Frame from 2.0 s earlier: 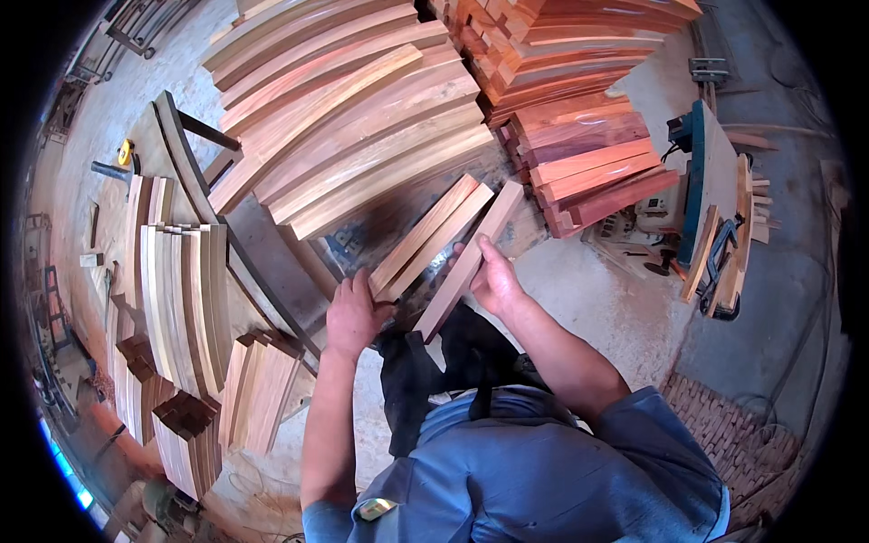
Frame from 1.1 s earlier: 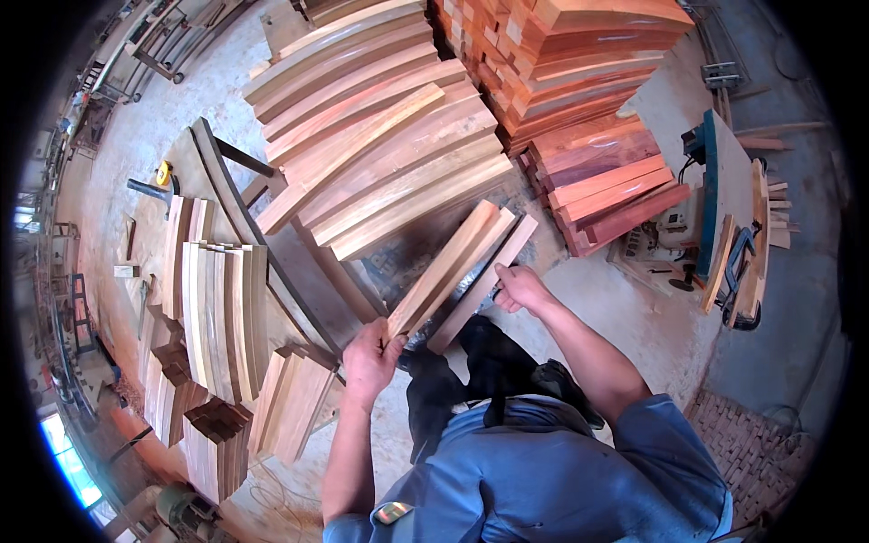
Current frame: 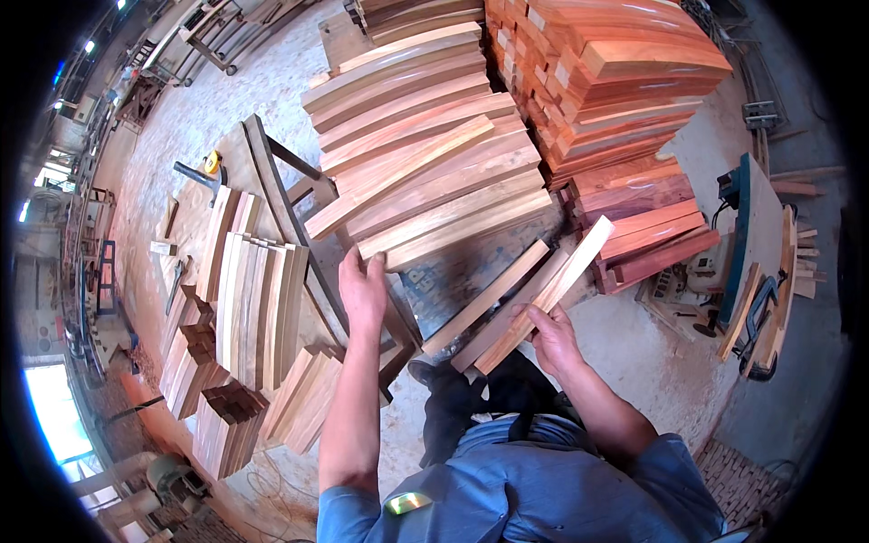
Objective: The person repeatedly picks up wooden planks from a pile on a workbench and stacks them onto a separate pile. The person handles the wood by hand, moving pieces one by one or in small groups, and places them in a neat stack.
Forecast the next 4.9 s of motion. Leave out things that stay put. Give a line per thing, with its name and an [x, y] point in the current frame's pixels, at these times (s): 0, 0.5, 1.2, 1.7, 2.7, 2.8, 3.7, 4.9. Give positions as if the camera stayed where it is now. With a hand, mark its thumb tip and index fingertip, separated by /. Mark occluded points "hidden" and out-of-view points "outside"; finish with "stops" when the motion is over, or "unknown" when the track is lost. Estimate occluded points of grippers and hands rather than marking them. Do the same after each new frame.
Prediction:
golden-brown wooden plank: [546, 295] [533, 282] [573, 292] [585, 302] [538, 301] [481, 306] [351, 325] [283, 299]
tan wooden plank: [486, 297] [486, 297] [486, 297] [485, 298] [356, 330] [345, 325] [315, 340] [266, 327]
pale yellow wooden plank: [458, 225] [465, 217] [479, 283] [476, 285] [373, 305] [362, 305] [326, 324] [207, 319]
left hand: [379, 256]/[360, 250] [389, 261]/[373, 234] [402, 327]/[409, 319] [419, 326]/[421, 319] [384, 379]/[350, 357] [382, 375]/[348, 358] [341, 392]/[304, 366] [221, 356]/[215, 353]
right hand: [532, 307]/[528, 302] [521, 290]/[517, 282] [551, 312]/[551, 300] [564, 319]/[565, 310] [518, 332]/[513, 313] [465, 351]/[453, 325] [350, 366]/[344, 348] [269, 311]/[279, 301]

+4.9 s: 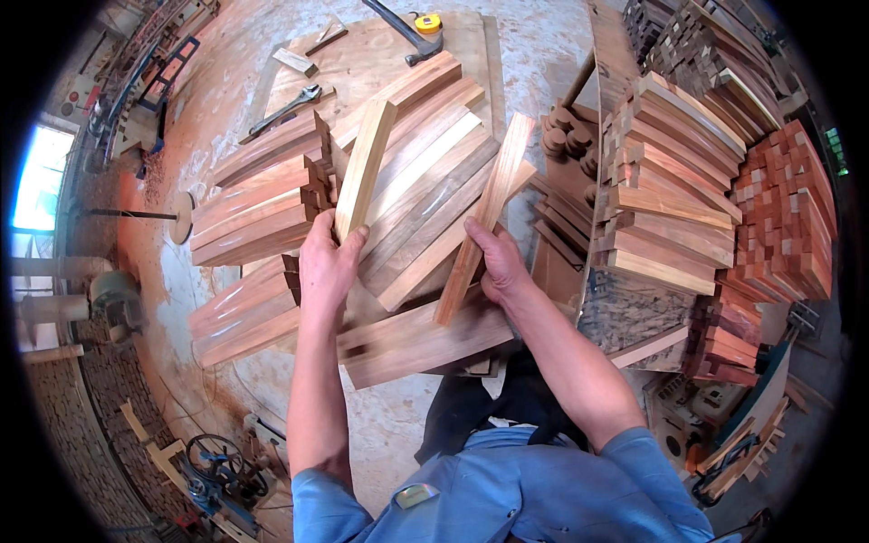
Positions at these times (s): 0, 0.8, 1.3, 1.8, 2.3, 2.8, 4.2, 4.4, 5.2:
golden-brown wooden plank: [486, 217] [472, 217] [489, 224] [514, 235] [520, 283] [467, 368] [491, 284] [491, 287] [554, 258]
pale yellow wooden plank: [363, 172] [397, 163] [401, 163] [406, 155] [392, 161] stops
peach wooden plank: [672, 206] [672, 206] [672, 206] [672, 206] [672, 206] [672, 206] [667, 207] [673, 203] [587, 264]
left hand: [361, 230]/[342, 219] [397, 180]/[379, 172] [400, 180]/[383, 173] [407, 177]/[384, 145] [445, 358]/[441, 326] [460, 390]/[454, 365] [470, 354]/[467, 340] [475, 357]/[474, 346] [562, 303]/[559, 277]
right hand: [469, 220]/[465, 214] [453, 225]/[458, 222] [471, 226]/[474, 223] [502, 227]/[496, 233] [526, 273]/[509, 271] [547, 323]/[532, 320] [681, 221]/[688, 196] [686, 216]/[688, 202] [595, 275]/[581, 272]

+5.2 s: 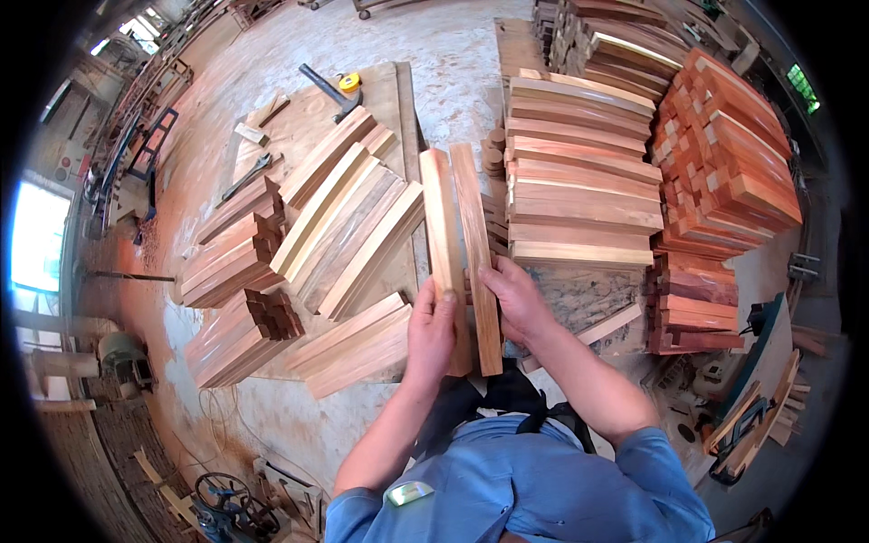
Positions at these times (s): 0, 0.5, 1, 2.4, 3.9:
golden-brown wooden plank: [443, 258] [471, 251] [452, 277] [359, 157] [356, 141]
peach wooden plank: [477, 258] [478, 255] [458, 280] [368, 160] [366, 148]
left hand: [450, 294]/[449, 273] [476, 333]/[438, 292] [443, 350]/[404, 309] [344, 191]/[337, 173] [338, 150]/[334, 121]
right hand: [480, 265]/[472, 266] [493, 283]/[470, 271] [465, 279]/[444, 272] [515, 330]/[538, 312] [506, 326]/[526, 318]

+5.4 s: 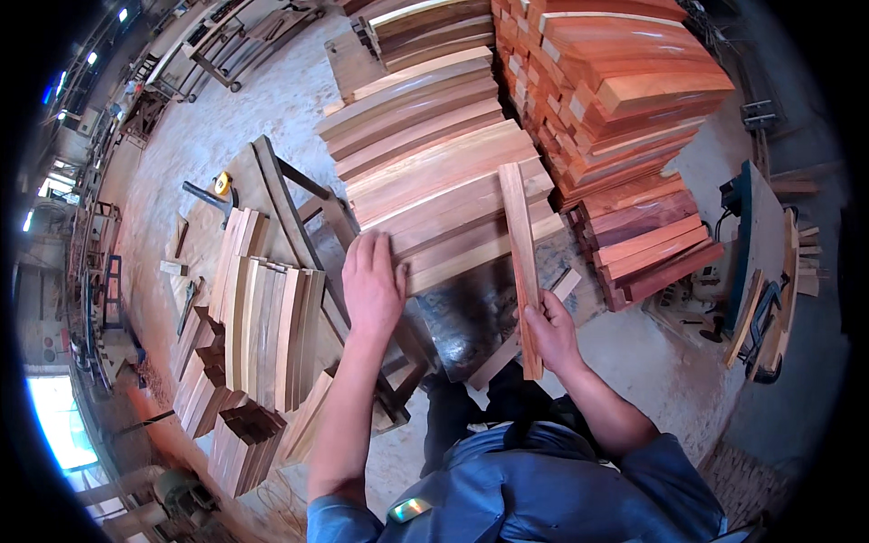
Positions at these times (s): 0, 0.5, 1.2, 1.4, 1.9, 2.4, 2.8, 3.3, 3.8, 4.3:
reddish wooden plank: [521, 269] [543, 289] [567, 286] [564, 286] [563, 297] [499, 313] [492, 307] [498, 314] stops
light brown wooden plank: [462, 224] [469, 223] [468, 238] [450, 252] [437, 279] [432, 294] [423, 301] [451, 315] [519, 326] [684, 332]
left hand: [401, 267]/[381, 236] [420, 248]/[396, 212] [418, 298]/[406, 274] [426, 326]/[423, 318] [417, 348]/[421, 346] [382, 364]/[365, 343] [378, 368]/[361, 354] [420, 383]/[432, 369] [467, 400]/[474, 375] [580, 398]/[591, 373]
right hand: [526, 309]/[522, 296] [544, 330]/[548, 313] [561, 332]/[567, 315] [558, 328]/[561, 315] [546, 324]/[539, 321] [490, 319]/[485, 318] [480, 315]/[478, 324] [462, 364]/[460, 357] [464, 391]/[479, 372] [664, 371]/[663, 355]

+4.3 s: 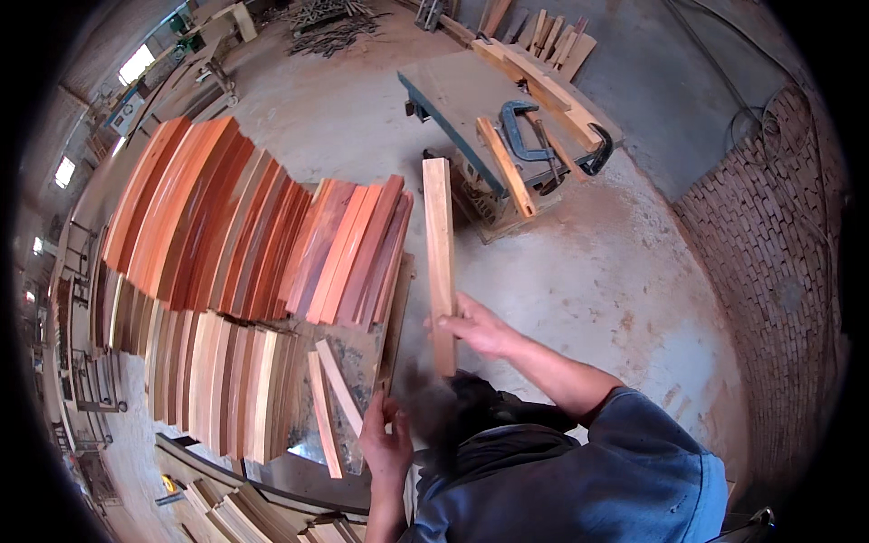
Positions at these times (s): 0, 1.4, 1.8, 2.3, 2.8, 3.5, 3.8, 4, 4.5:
light brown wooden plank: [440, 265] [472, 159] [485, 161] [482, 141] [491, 147] [492, 195] [481, 169] [456, 215] [423, 240]
left hand: [398, 415]/[381, 394] [351, 447]/[342, 440] [350, 455]/[339, 450] [358, 473]/[350, 469] [371, 492]/[363, 487] [374, 486]/[366, 482] [372, 486]/[362, 480] [375, 486]/[364, 480] [385, 495]/[371, 490]
right hand: [438, 321]/[432, 307] [489, 200]/[506, 192] [497, 195]/[513, 187] [490, 169]/[506, 159] [510, 181]/[530, 166] [505, 221]/[496, 230] [478, 225]/[478, 224] [452, 249]/[450, 246] [434, 266]/[434, 262]

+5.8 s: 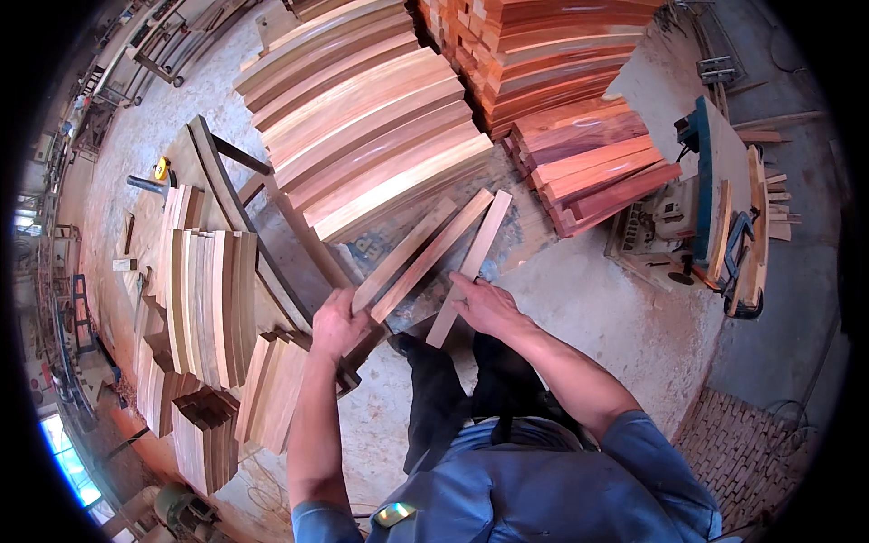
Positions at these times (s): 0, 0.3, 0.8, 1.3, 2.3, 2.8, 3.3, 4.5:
light brown wooden plank: [402, 255] [413, 240] [400, 247] stops
salmon-orange wooden plank: hidden hidden [404, 188] [400, 184] [469, 230] [490, 254] [503, 261] [471, 253]
pinkish-beige wooden plank: hidden hidden hidden [373, 141] [373, 141] [373, 141] [387, 128] [380, 105]
left hand: [362, 313]/[357, 292] [376, 293]/[367, 272] [312, 235]/[302, 226] [308, 203]/[310, 211] [407, 328]/[395, 305] [316, 183]/[296, 155] [332, 186]/[319, 164] [327, 150]/[321, 134]
right hand: [456, 303]/[459, 277] [463, 294]/[467, 269] [460, 260]/[467, 243] [444, 286]/[446, 279] [465, 229]/[461, 236] [480, 268]/[481, 268] [494, 275]/[493, 271] [478, 263]/[468, 268]

